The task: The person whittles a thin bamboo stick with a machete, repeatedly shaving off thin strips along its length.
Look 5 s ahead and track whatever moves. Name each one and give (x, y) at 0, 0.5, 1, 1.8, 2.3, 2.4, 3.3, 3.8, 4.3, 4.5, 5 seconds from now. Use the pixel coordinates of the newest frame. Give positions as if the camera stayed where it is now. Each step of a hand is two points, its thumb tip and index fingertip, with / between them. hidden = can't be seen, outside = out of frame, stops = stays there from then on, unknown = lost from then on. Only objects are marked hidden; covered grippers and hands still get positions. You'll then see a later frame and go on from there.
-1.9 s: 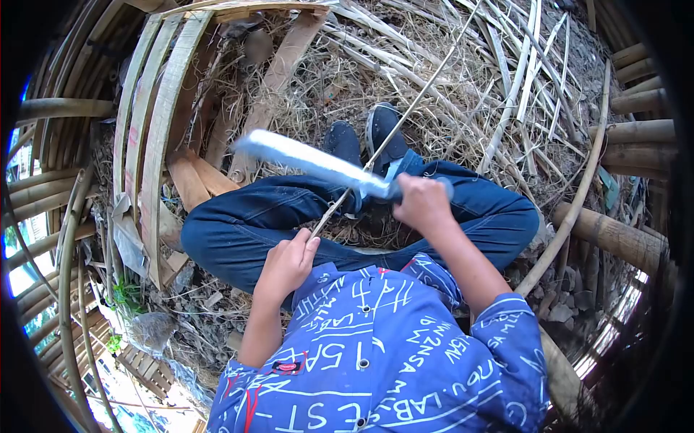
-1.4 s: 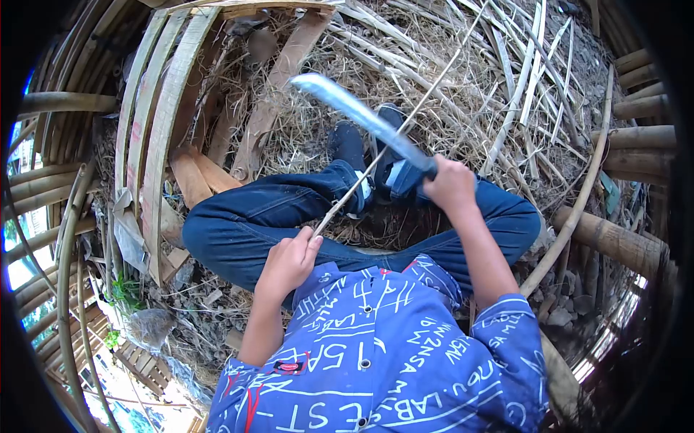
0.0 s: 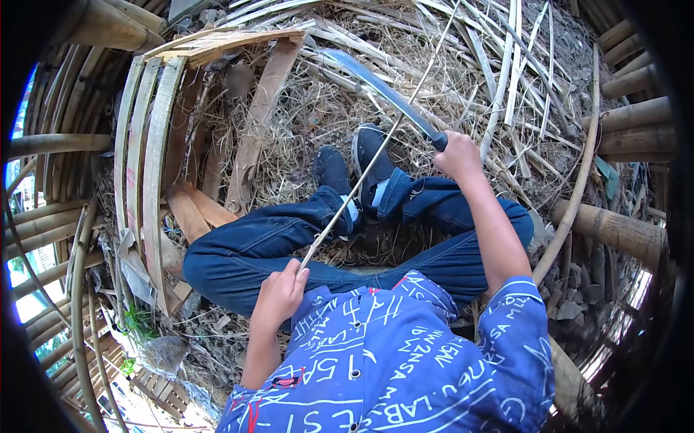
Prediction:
machete: (399, 101) (411, 87) (416, 76) (432, 64) (454, 86) (445, 92) (300, 223) (354, 176) (363, 155) (346, 172) (356, 163)
right hand: (439, 147)/(443, 139) (449, 133)/(453, 126) (453, 117)/(454, 113) (463, 107)/(468, 105) (484, 127)/(493, 123) (478, 137)/(486, 131) (366, 249)/(370, 240) (408, 211)/(415, 202) (414, 194)/(421, 186) (404, 206)/(413, 193) (413, 193)/(420, 182)

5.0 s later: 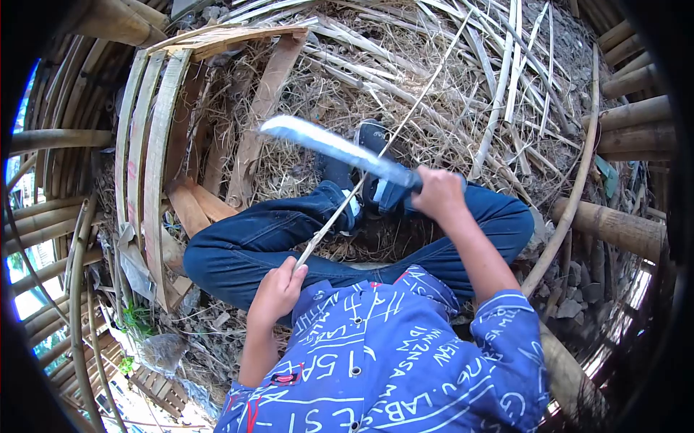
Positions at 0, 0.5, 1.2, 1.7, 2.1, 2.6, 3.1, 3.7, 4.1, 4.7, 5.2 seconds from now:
machete: (358, 157) (384, 124) (387, 113) (400, 100) (398, 97) (418, 91) (460, 103) (405, 118) (320, 171) (296, 218) (313, 225)
thin bamboo stick: (390, 141) (390, 143) (395, 135) (394, 137) (392, 134) (392, 135) (403, 156) (396, 159) (394, 157) (382, 161) (381, 162)
left hand: (305, 264)/(295, 272) (303, 265)/(292, 274) (303, 267)/(291, 275) (301, 270)/(288, 277) (296, 269)/(286, 276) (293, 271)/(286, 279) (298, 272)/(288, 280) (300, 271)/(291, 278) (296, 265)/(291, 279) (287, 257)/(290, 283) (292, 261)/(293, 283)
right hand: (415, 188)/(422, 176) (434, 165)/(441, 159) (440, 153)/(444, 144) (445, 142)/(448, 135) (445, 135)/(450, 128) (458, 131)/(463, 125) (472, 145)/(479, 144) (438, 165)/(445, 159) (376, 217)/(382, 208) (358, 248)/(359, 238) (370, 252)/(375, 240)

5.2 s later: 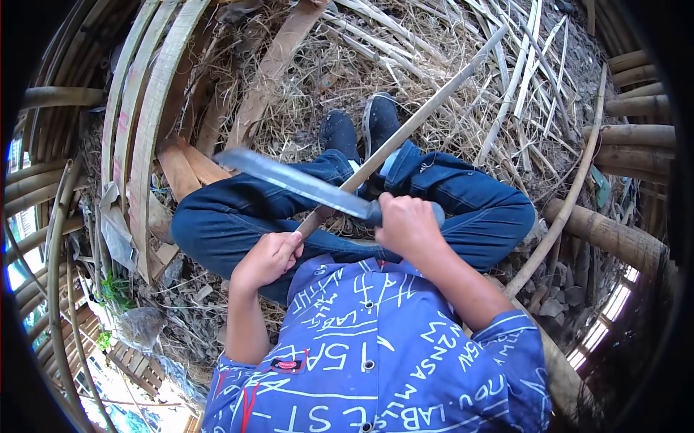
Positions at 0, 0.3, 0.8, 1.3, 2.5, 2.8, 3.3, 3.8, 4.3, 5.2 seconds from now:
machete: (323, 192) (341, 172) (356, 149) (414, 111) (350, 155) (371, 133) (394, 124) (410, 114) (446, 89) (470, 78)
thin bamboo stick: (403, 132) (400, 137) (405, 133) (402, 134) (399, 138) (401, 137) (407, 134) (403, 138) (407, 133) (415, 118)
right hand: (382, 225)/(389, 212) (403, 207)/(412, 196) (412, 196)/(421, 189) (455, 166)/(460, 162) (413, 189)/(421, 179) (422, 180)/(431, 173) (447, 168)/(450, 165) (460, 161)/(462, 154) (481, 139)/(485, 134) (495, 118)/(499, 115)

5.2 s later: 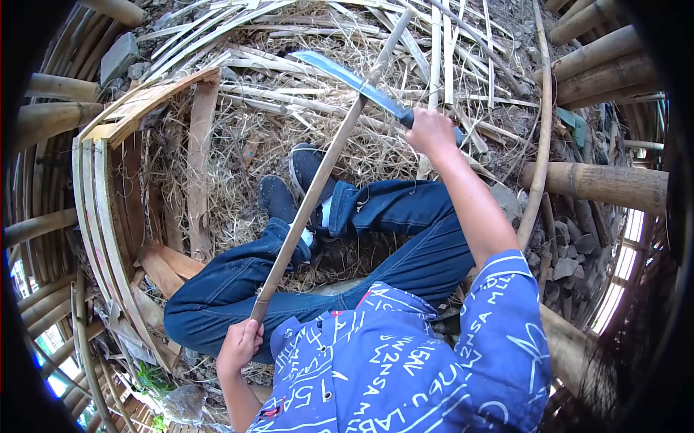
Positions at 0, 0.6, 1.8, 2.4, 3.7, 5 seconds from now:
machete: (373, 93) (391, 85) (240, 246) (254, 263) (274, 189) (281, 153)
thin bamboo stick: (327, 165) (329, 174) (286, 160) (282, 171) (285, 176) (289, 189)
left hand: (253, 316)/(260, 334) (247, 325)/(254, 343) (263, 296)/(269, 303) (260, 293)/(272, 308) (263, 300)/(272, 316) (259, 327)/(268, 343)
right hand: (415, 123)/(419, 118) (432, 122)/(436, 114) (301, 272)/(307, 259) (313, 272)/(317, 259) (334, 213)/(342, 200) (346, 170)/(351, 157)

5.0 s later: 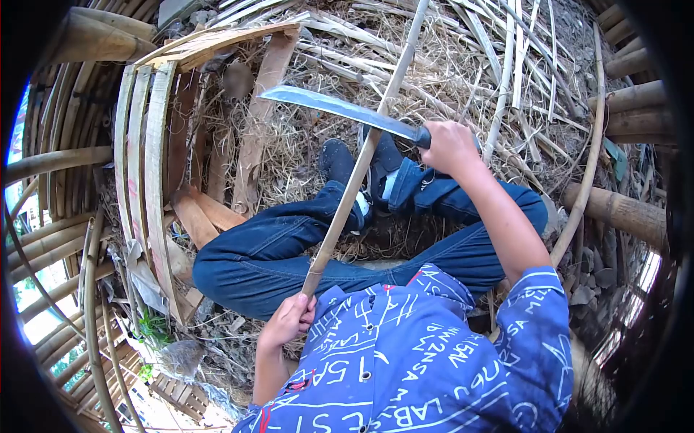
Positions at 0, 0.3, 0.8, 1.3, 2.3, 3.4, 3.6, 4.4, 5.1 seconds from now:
machete: (363, 115) (370, 92) (383, 80) (408, 83) (288, 243) (306, 227) (312, 224) (335, 162) (356, 137)
thin bamboo stick: (367, 152) (368, 149) (361, 156) (367, 161) (367, 165) (351, 166) stops
left hand: (305, 289)/(309, 308) (301, 291)/(307, 310) (292, 304)/(297, 320) (289, 309)/(296, 323) (293, 311)/(298, 323) (298, 289)/(305, 307) (299, 290)/(305, 307) unknown
right hand: (425, 145)/(432, 134) (431, 131)/(434, 121) (440, 118)/(443, 109) (453, 113)/(455, 106) (361, 254)/(366, 240) (374, 244)/(378, 235) (377, 239)/(381, 226) (395, 194)/(402, 184) (411, 166)/(418, 157)

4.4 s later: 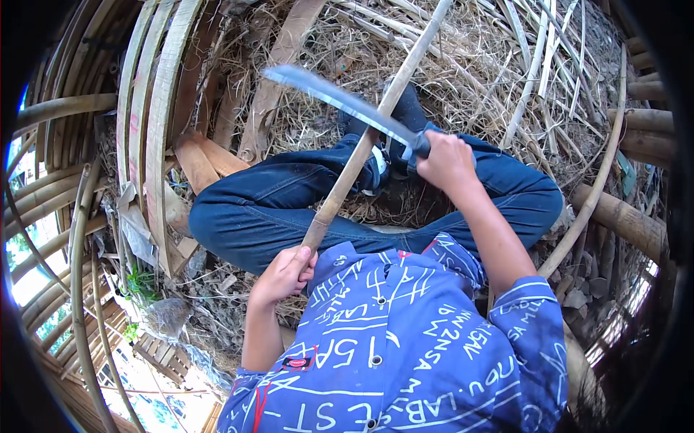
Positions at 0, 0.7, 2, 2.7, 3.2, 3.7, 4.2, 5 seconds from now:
machete: (362, 110) (386, 89) (411, 48) (420, 26) (429, 27) (437, 59) (399, 68) (331, 145)
thin bamboo stick: (381, 118) (381, 117) (386, 115) (391, 107) (396, 97) (389, 106) (395, 81) (411, 68)
right hand: (421, 151)/(429, 143) (439, 127)/(447, 120) (459, 97)/(462, 91) (462, 75)/(464, 70) (471, 71)/(473, 68) (463, 127)/(466, 126) (444, 156)/(450, 152) (394, 180)/(403, 168)

